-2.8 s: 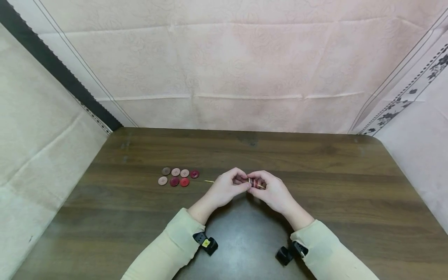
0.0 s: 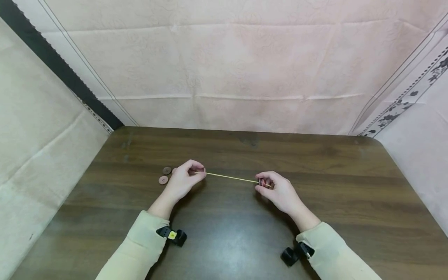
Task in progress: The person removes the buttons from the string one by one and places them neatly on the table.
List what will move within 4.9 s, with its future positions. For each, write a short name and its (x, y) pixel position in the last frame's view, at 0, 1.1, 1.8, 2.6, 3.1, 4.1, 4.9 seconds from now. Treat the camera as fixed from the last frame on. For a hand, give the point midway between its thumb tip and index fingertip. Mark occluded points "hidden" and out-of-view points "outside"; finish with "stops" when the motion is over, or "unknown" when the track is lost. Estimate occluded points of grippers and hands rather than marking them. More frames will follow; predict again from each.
yellow string: (234, 178) (231, 179) (238, 186) (238, 186) (237, 186) (242, 188) (243, 184)
pale pink button: (205, 172) (198, 175) (195, 178) (195, 182) stops
left hand: (203, 172) (196, 175) (195, 180) (196, 182) (203, 176) (236, 178) (249, 179)

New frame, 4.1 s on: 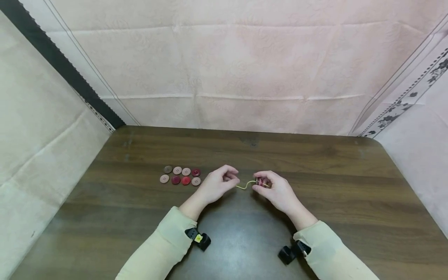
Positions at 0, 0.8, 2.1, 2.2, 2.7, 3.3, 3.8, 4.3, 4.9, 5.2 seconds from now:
yellow string: (242, 187) (244, 183) (245, 179) (244, 179) (242, 179) (238, 179) (233, 178) (231, 178) (233, 185) (233, 185)
brown button: (257, 181) (252, 180) (236, 177) (233, 176) (225, 174) (212, 173) (203, 172) (198, 171) (189, 172) (183, 173)
left hand: (236, 177) (249, 178) (236, 176) (233, 175) (224, 173) (211, 172) (202, 172) (197, 172) (188, 173) (182, 174)

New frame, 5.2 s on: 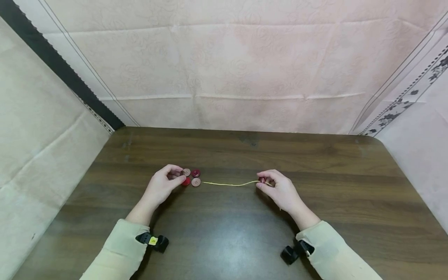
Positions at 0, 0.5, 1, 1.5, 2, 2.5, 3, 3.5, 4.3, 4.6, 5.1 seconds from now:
yellow string: (233, 185) (233, 185) (233, 185) (233, 185) (233, 185) (233, 185) (233, 185) (237, 186) (243, 184) stops
brown button: (183, 174) (171, 177) (160, 184) (160, 187) stops
dark red button: (261, 180) (261, 180) (261, 180) (261, 181) (260, 181) (260, 181) (259, 179) (257, 178) (253, 175) stops
left hand: (182, 175) (170, 177) (161, 184) (161, 187) (161, 187) (168, 176) (201, 168) (231, 170) (250, 172) stops

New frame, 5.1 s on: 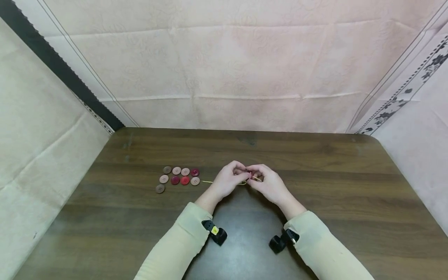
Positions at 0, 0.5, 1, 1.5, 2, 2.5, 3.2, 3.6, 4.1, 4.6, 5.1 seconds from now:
yellow string: (242, 184) (239, 184) (242, 175) (240, 173) (238, 172) (234, 171) (232, 171) (230, 170) (230, 172) (228, 170) (231, 179)
dark red button: (249, 174) (245, 174) (238, 172) (230, 170) (224, 167) (215, 165) (206, 163) (201, 162) (198, 162) (192, 161) (184, 161)
left hand: (246, 172) (243, 172) (237, 171) (229, 168) (222, 166) (214, 164) (204, 161) (200, 160) (196, 161) (190, 160) (183, 160)

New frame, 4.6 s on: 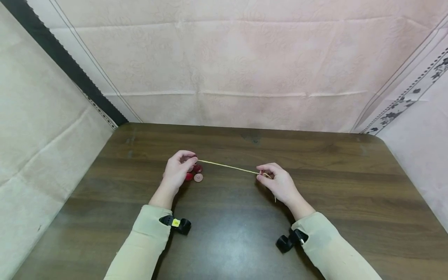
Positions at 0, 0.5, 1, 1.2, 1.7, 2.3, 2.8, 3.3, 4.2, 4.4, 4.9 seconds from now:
yellow string: (232, 167) (234, 176) stops
dark red button: (196, 158) (188, 157) (185, 158) (183, 160) (180, 166) (176, 173) (174, 178) (174, 184) stops
left hand: (194, 156) (187, 156) (184, 158) (183, 160) (181, 166) (177, 173) (176, 178) (176, 184) (176, 185) (177, 181) (184, 172)

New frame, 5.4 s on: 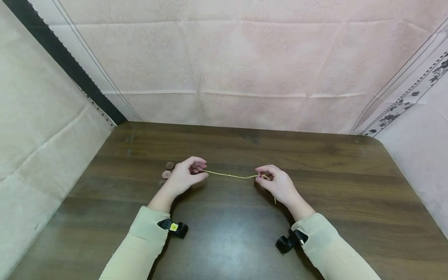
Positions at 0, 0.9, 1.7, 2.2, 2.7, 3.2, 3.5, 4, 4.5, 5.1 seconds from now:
yellow string: (235, 177) (245, 178) (244, 178) (244, 178) (244, 178) (246, 177) (256, 179) (256, 177) (257, 178) (250, 176)
pale pink button: (259, 174) (259, 175) (254, 178) (253, 178) (253, 178) (252, 177) (251, 176) (251, 176) (251, 177) (245, 175)
left hand: (205, 169) (238, 177) (248, 177) (250, 177) (251, 177) (250, 176) (251, 177) (250, 176) (250, 177) (245, 175)

